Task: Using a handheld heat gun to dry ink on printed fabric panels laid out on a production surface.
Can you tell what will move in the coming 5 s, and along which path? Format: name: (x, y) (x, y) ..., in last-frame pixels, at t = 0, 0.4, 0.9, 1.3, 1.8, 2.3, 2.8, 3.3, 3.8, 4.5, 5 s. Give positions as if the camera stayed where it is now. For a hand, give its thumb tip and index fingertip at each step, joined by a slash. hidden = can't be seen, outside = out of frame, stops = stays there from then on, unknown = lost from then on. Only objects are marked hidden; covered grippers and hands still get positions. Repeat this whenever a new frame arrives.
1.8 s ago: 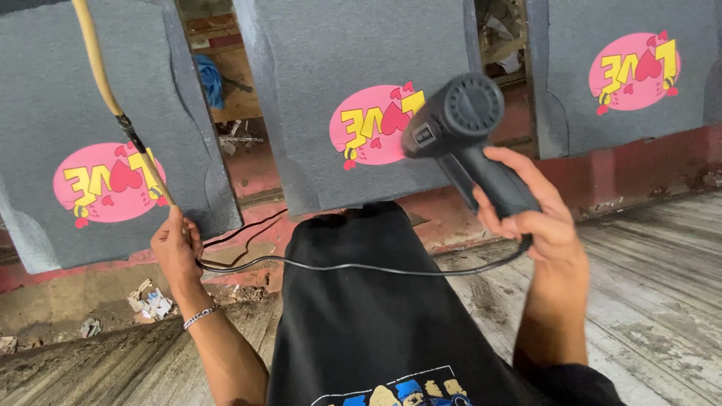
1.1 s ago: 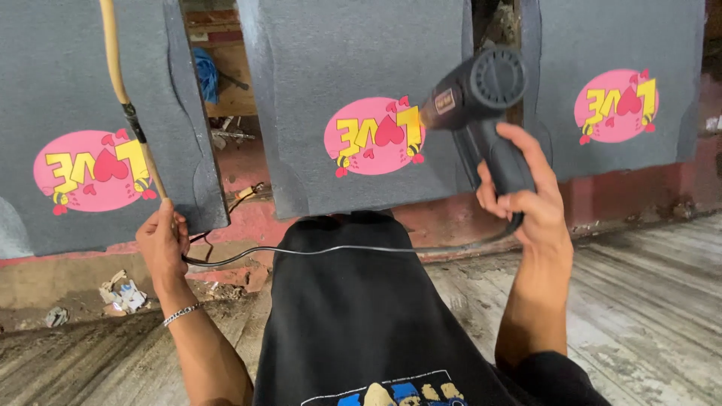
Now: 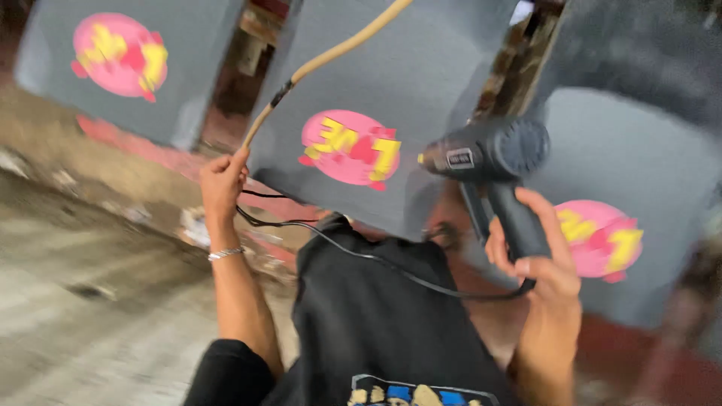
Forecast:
black heat gun: (494, 169) (414, 119) (383, 113) (396, 106) (353, 102) (361, 102) (403, 129) (306, 93) (418, 137) (331, 106) (402, 145)
tan power cable with black tape: (281, 92) (153, 33) (191, 29) (175, 21) (188, 34) (195, 35) (184, 22) (198, 34) (199, 31) (189, 23) (197, 31)
left hand: (249, 146)/(247, 172) (149, 104)/(154, 133) (173, 95)/(169, 121) (165, 92)/(169, 122) (173, 98)/(172, 126) (174, 100)/(173, 125) (169, 94)/(172, 123) (177, 99)/(176, 125) (178, 98)/(174, 125) (172, 94)/(172, 124) (177, 99)/(173, 126)
right hand: (521, 270)/(525, 189) (402, 213)/(426, 144) (365, 199)/(395, 137) (374, 192)/(409, 128) (334, 192)/(366, 128) (344, 191)/(372, 128) (374, 214)/(411, 152) (305, 188)/(319, 123) (389, 223)/(426, 162) (324, 198)/(345, 134) (375, 232)/(413, 171)

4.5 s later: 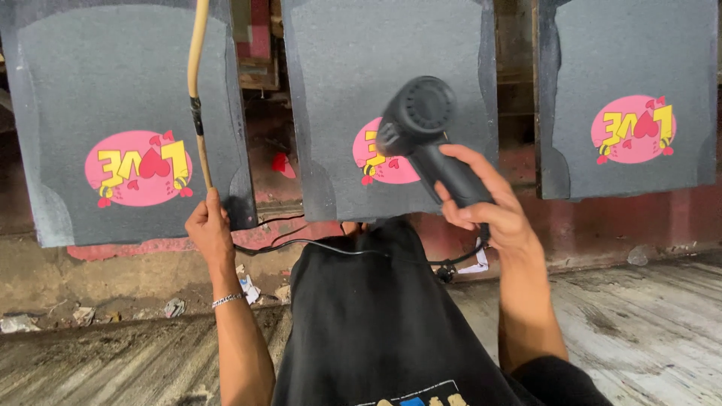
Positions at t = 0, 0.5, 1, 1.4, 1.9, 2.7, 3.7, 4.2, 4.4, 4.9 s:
black heat gun: (422, 133) (500, 136) (447, 145) (464, 159) (413, 128) (450, 142) (494, 163) (512, 146) (516, 168) (463, 120)
right hand: (462, 219)/(444, 152) (518, 225)/(521, 155) (487, 230)/(469, 163) (500, 247)/(485, 177) (449, 214)/(432, 148) (491, 228)/(472, 161) (541, 245)/(518, 184) (545, 233)/(534, 168) (559, 256)/(538, 193) (519, 203)/(493, 137)

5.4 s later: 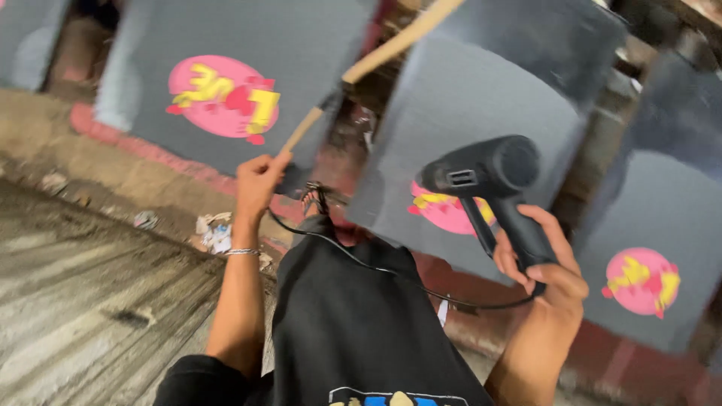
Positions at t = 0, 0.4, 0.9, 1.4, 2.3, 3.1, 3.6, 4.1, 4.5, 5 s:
black heat gun: (496, 186) (349, 115) (211, 46) (174, 37) (233, 49) (141, 18) (248, 65) (123, 18) (244, 67) (158, 34)
tan power cable with black tape: (333, 96) (182, 43) outside outside outside outside outside outside outside outside
left hand: (288, 154)/(280, 176) (129, 98)/(118, 125) outside (23, 44)/(16, 69) (35, 48)/(25, 72) (33, 46)/(24, 71) (25, 41)/(17, 69) (27, 43)/(19, 68) (27, 42)/(18, 69) (19, 37)/(15, 68)
right hand: (530, 279)/(523, 207) (370, 217)/(367, 148) (206, 150)/(228, 83) (163, 135)/(190, 68) (211, 142)/(245, 77) (137, 122)/(161, 52) (218, 156)/(254, 94) (125, 122)/(144, 53) (216, 158)/(250, 100) (149, 140)/(174, 72)

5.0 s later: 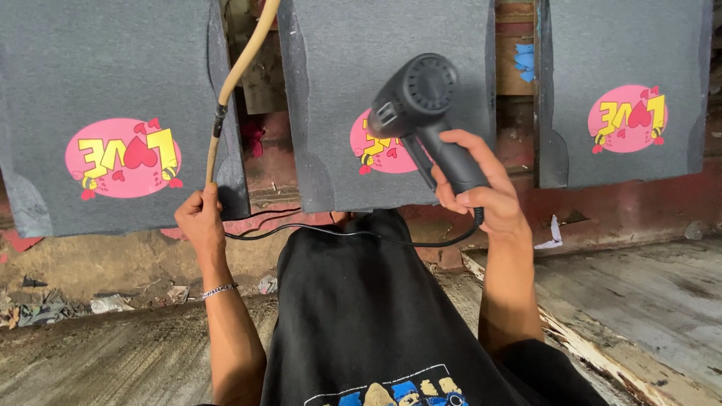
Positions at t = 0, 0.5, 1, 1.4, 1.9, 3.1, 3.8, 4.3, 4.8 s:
black heat gun: (420, 113) (510, 112) (432, 118) (467, 116) (455, 127) (431, 125) (485, 123) (515, 132) (501, 88)
tan power cable with black tape: (219, 121) (225, 124) (220, 120) (221, 118) (229, 117) (232, 114) (225, 120) (222, 118) (230, 120)
right hand: (462, 205)/(446, 138) (524, 202)/(527, 136) (472, 211)/(457, 142) (494, 207)/(485, 142) (481, 218)/(474, 150) (470, 215)/(451, 150) (506, 212)/(503, 149) (528, 223)/(531, 159) (521, 179)/(516, 112)

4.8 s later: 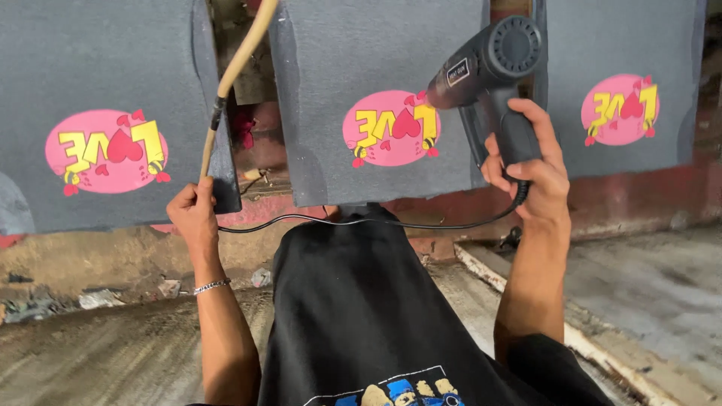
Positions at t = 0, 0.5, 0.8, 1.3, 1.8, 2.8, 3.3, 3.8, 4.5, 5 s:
black heat gun: (496, 81) (489, 74) (356, 90) (46, 86) (40, 115) (8, 133) outside outside (278, 116) (226, 142)
tan power cable with black tape: (218, 113) (252, 121) (175, 154) outside outside outside outside outside outside outside
left hand: (206, 177)/(209, 207) (210, 188)/(195, 220) (129, 215)/(110, 247) outside outside outside outside outside outside outside
right hand: (515, 173)/(511, 106) (524, 155)/(520, 89) (408, 183)/(386, 114) (100, 203)/(86, 120) (75, 225)/(70, 145) (37, 245)/(48, 164) (31, 236)/(36, 160) outside (336, 215)/(325, 194) (265, 239)/(265, 228)

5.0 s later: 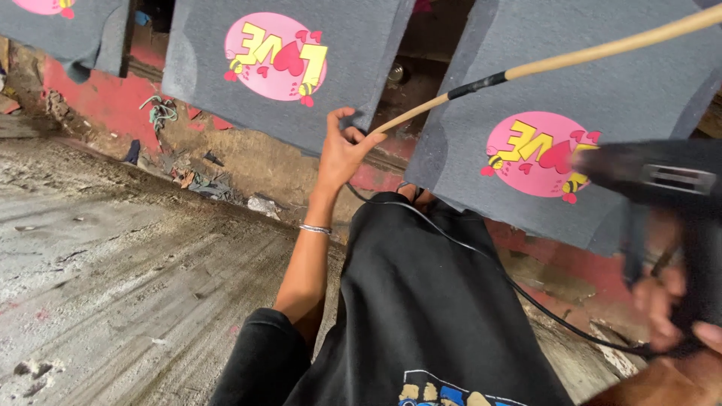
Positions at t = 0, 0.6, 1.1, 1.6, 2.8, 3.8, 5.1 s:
black heat gun: (677, 197) (668, 210) (676, 203) (681, 197) (564, 187) (642, 174) (693, 151)
tan power cable with black tape: (477, 85) (447, 97) (465, 90) (469, 113) (384, 106) (383, 90) (371, 87)
left hand: (382, 134)/(355, 115) (349, 115)/(300, 88) (353, 105)/(305, 90) (360, 149)/(352, 120) (329, 109)/(324, 123) (331, 103)/(329, 112) (335, 107)/(334, 116)
right hand: (700, 316)/(673, 295) (675, 337)/(697, 275) unknown

